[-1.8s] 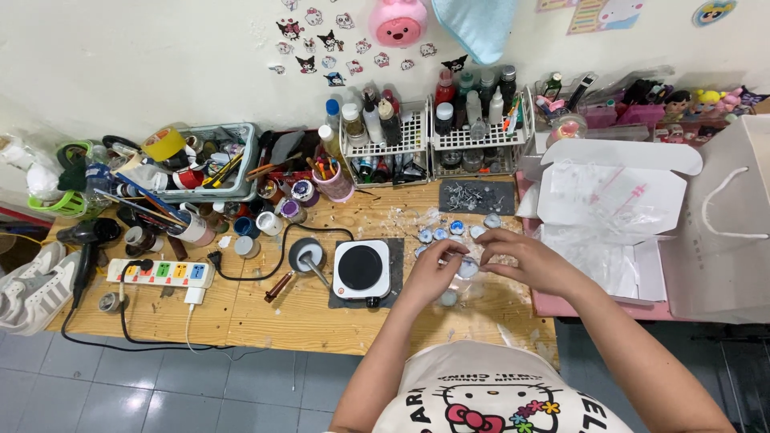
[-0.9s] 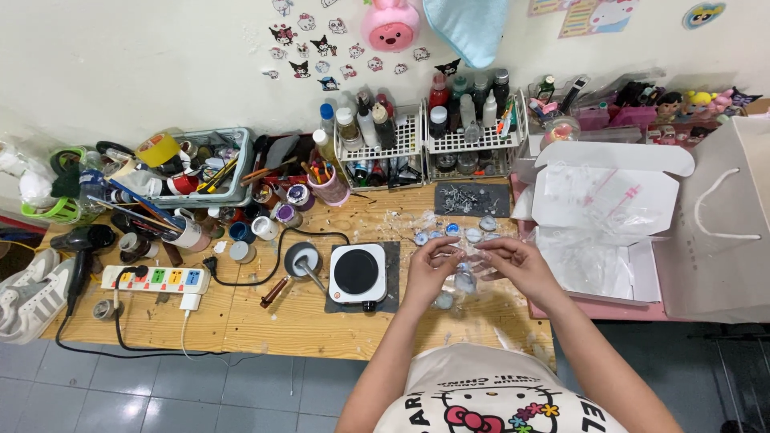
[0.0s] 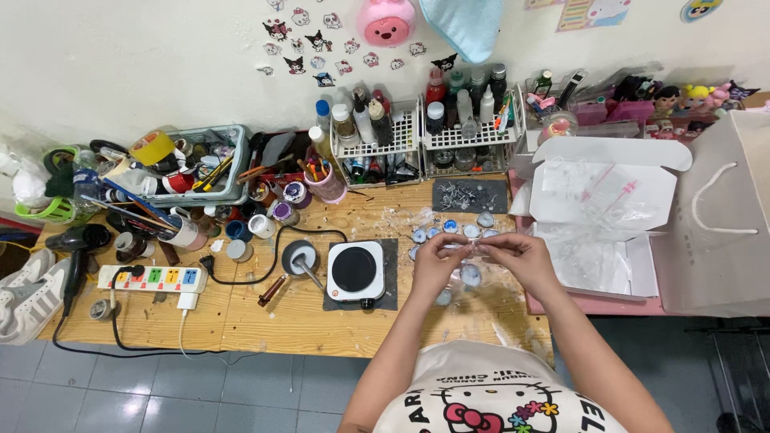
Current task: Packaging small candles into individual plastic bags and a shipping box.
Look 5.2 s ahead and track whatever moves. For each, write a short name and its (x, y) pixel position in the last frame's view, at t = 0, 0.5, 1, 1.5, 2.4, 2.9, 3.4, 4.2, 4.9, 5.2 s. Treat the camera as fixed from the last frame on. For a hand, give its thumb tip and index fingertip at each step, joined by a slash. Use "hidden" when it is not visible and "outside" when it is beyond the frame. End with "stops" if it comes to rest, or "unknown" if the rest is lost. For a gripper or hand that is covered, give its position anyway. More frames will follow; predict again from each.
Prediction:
round pale blue wax candle: (470, 275) (467, 258) (483, 278) (483, 304) stops
small clear plastic bag: (469, 266) (467, 253) (482, 270) (484, 294) stops
small clear plastic bag: hidden hidden hidden hidden hidden (530, 234) (475, 237) (462, 273) (458, 306) (457, 305)
bunch of clear plastic bags: (581, 253) (581, 253) (581, 253) (581, 253) (581, 253) (577, 249) (611, 236) (587, 240) stops
left hand: (464, 246)/(465, 242) (453, 233)/(449, 227) (461, 266)/(461, 261) (435, 302)/(426, 291) (521, 250)/(517, 247) (517, 222)/(516, 214) (473, 217)/(474, 211) (449, 262)/(439, 249) (445, 303)/(445, 294) (448, 299)/(446, 295)
right hand: (488, 251)/(482, 241) (486, 246)/(481, 234) (496, 275)/(489, 273) (494, 300)/(495, 302) (557, 247)/(558, 223) (583, 231)/(586, 228) (642, 223)/(649, 224) (481, 250)/(475, 247) (466, 287)/(464, 281) (466, 278)/(461, 281)

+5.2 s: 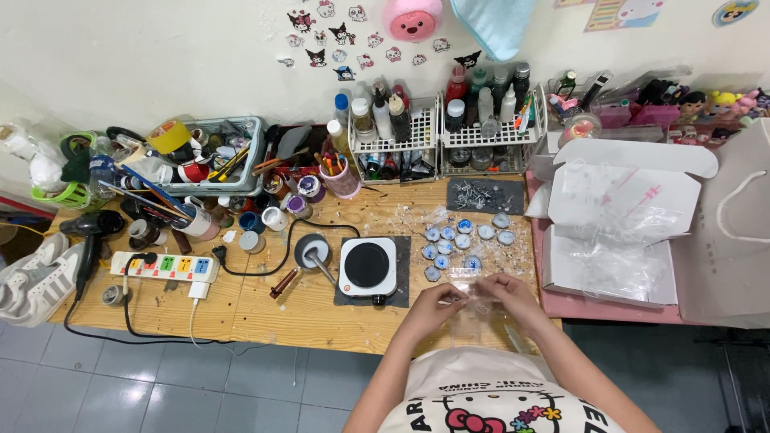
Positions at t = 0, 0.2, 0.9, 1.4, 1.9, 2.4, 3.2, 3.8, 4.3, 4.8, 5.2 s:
round pale blue wax candle: (505, 237) (505, 237) (505, 234) (483, 245) (483, 244) (486, 246) (482, 238) (487, 239) (480, 262) (485, 269) (487, 266)
small clear plastic bag: (474, 310) (472, 310) (467, 292) (477, 274) (478, 268) (481, 266) (479, 259) (481, 257) (479, 255) (486, 258) (488, 258)
left hand: (466, 304)/(463, 300) (458, 299)/(457, 297) (453, 278)/(450, 279) (468, 258)/(468, 258) (472, 256)/(470, 253) (473, 246)/(473, 243) (476, 234)/(473, 232) (476, 236)/(476, 219) (474, 226)/(474, 221) (475, 230)/(474, 221) (471, 232)/(482, 226)
right hand: (484, 283)/(479, 286) (509, 251)/(511, 243) (498, 245)/(514, 232) (491, 256)/(484, 229) (495, 255)/(483, 229) (501, 251)/(483, 230) (509, 229)/(498, 220) (508, 221)/(500, 221) (503, 235)/(494, 228) (504, 236)/(496, 223) (516, 239)/(500, 231)

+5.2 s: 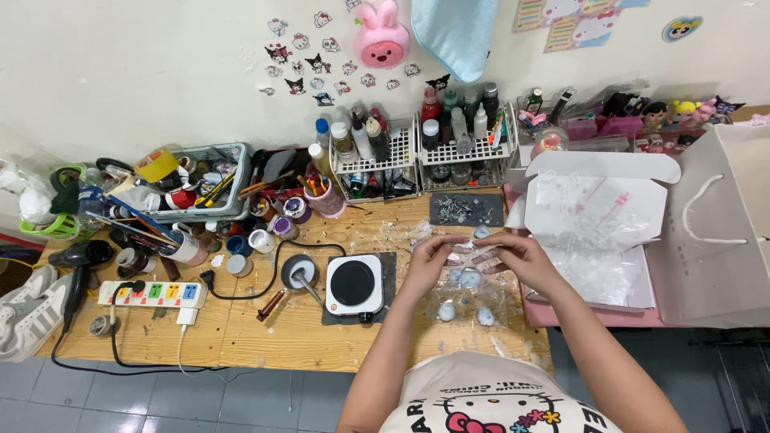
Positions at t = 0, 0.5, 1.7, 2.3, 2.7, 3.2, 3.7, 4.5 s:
round pale blue wax candle: (469, 278) (473, 272) (492, 285) hidden hidden hidden hidden hidden
small clear plastic bag: (469, 269) (472, 262) (491, 276) hidden hidden hidden hidden hidden
small clear plastic bag: hidden hidden hidden hidden (567, 215) (554, 243) (515, 258) (461, 291)
bunch of clear plastic bags: (593, 259) (593, 259) (593, 259) (593, 259) (593, 259) (612, 257) (617, 260) (599, 267)
left hand: (452, 245)/(463, 239) (461, 246)/(462, 240) (481, 286)/(476, 275) (526, 251)/(524, 240) (557, 228)/(545, 224) (552, 239)/(551, 240) (513, 253)/(514, 256) (450, 278)/(449, 266)
right hand: (495, 250)/(479, 243) (488, 244)/(488, 229) (498, 287)/(509, 263) (564, 237)/(568, 230) (579, 214)/(574, 212) (589, 232)/(567, 235) (602, 229)/(592, 229) (471, 273)/(470, 268)

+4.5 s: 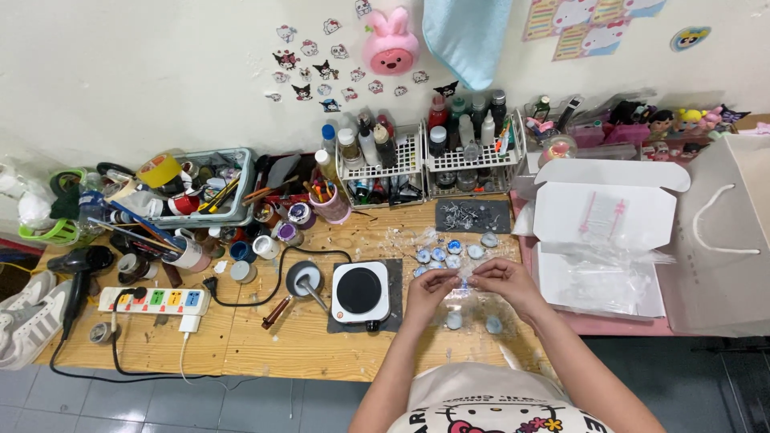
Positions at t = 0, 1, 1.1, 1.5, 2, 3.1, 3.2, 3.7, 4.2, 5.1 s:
round pale blue wax candle: (490, 239) (490, 239) (490, 239) (490, 239) (490, 239) (496, 237) (497, 234) (478, 252) (463, 267) (477, 271)
small clear plastic bag: (467, 297) (462, 314) (463, 315) (464, 325) (471, 319) (462, 290) (463, 289) (468, 286) stops
left hand: (456, 284)/(454, 272) (468, 313)/(462, 289) (471, 317)/(463, 293) (462, 313)/(450, 300) (456, 317)/(451, 316) (450, 269)/(452, 270) (450, 267)/(452, 268) (460, 269)/(461, 263) (462, 274)/(456, 255) (474, 280)/(471, 258)
right hand: (478, 280)/(476, 274) (472, 292)/(461, 292) (470, 296)/(459, 297) (474, 302)/(462, 303) (481, 284)/(472, 287) (493, 245)/(504, 237) (493, 244)/(503, 238) (483, 268)/(485, 246) (478, 274)/(459, 254) (488, 283)/(480, 264)

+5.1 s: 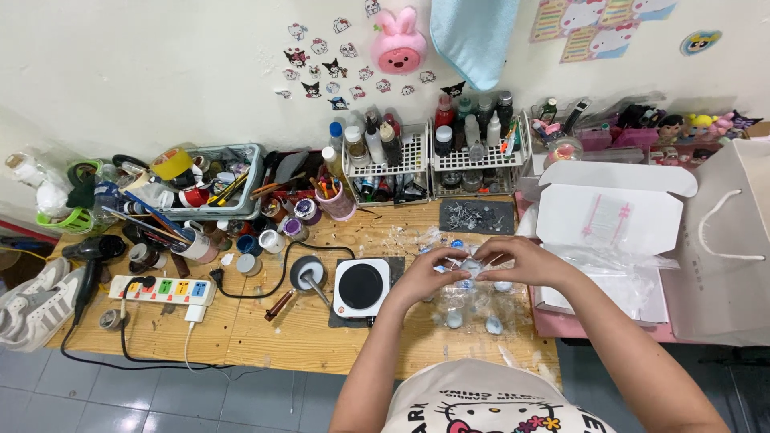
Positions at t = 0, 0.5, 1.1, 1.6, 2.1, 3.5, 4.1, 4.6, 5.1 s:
round pale blue wax candle: (472, 267) (467, 274) (463, 283) (467, 282) (474, 288) (471, 296) (490, 313) (506, 340) (512, 349)
small clear plastic bag: (464, 287) (463, 286) (461, 287) (466, 277) (473, 278) (473, 285) (491, 305) (505, 333) (513, 341)
left hand: (468, 276)/(467, 255) (460, 266)/(458, 263) (460, 264)/(457, 261) (459, 257)/(448, 246) (456, 253)/(458, 243) (464, 270)/(463, 262) (464, 311)/(463, 296) (484, 337)/(488, 331) (489, 307)/(490, 302)
right hand: (482, 279)/(475, 260) (481, 284)/(465, 262) (482, 283)/(478, 277) (489, 257)/(488, 228) (495, 254)/(486, 244) (488, 270)/(477, 266) (511, 312)/(505, 309) (518, 336)/(522, 332) (562, 298)/(562, 291)

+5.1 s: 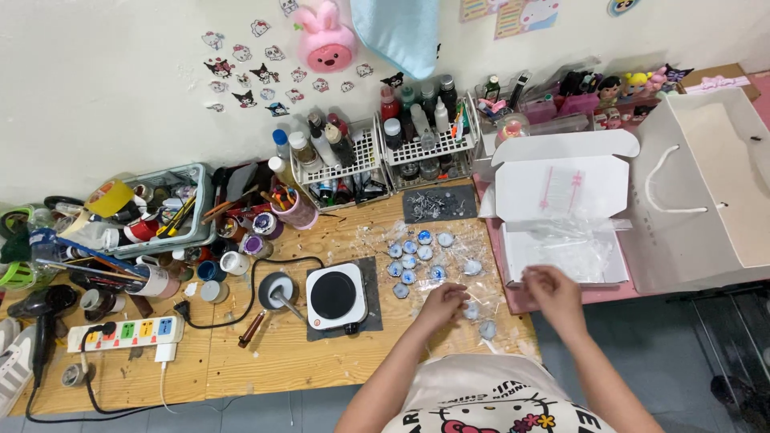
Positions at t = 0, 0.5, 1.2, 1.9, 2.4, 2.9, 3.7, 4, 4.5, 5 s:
clear plastic bag with pink print: (561, 191) (567, 198) (536, 223) (485, 208) (469, 241) (416, 232) (414, 267) (437, 296) (446, 330) (446, 333)
bunch of clear plastic bags: (568, 249) (568, 249) (568, 249) (549, 249) (527, 249) (553, 250) (552, 259) stops
left hand: (462, 297)/(464, 291) (535, 237)/(532, 226) (522, 218)/(523, 214) (463, 205)/(465, 204) (456, 225)/(460, 222) (403, 243)/(397, 238) (414, 274)/(404, 268) (421, 294)/(411, 285) (430, 334)/(443, 308) (441, 328)/(438, 301)
right hand: (528, 278)/(528, 271) (558, 199)/(600, 182) (547, 213)/(547, 211) (569, 237)/(574, 226) (502, 258)/(498, 240) (572, 228)/(614, 207) (442, 263)/(438, 261) (456, 252)/(438, 266) (454, 295)/(446, 297) (452, 308)/(446, 304)

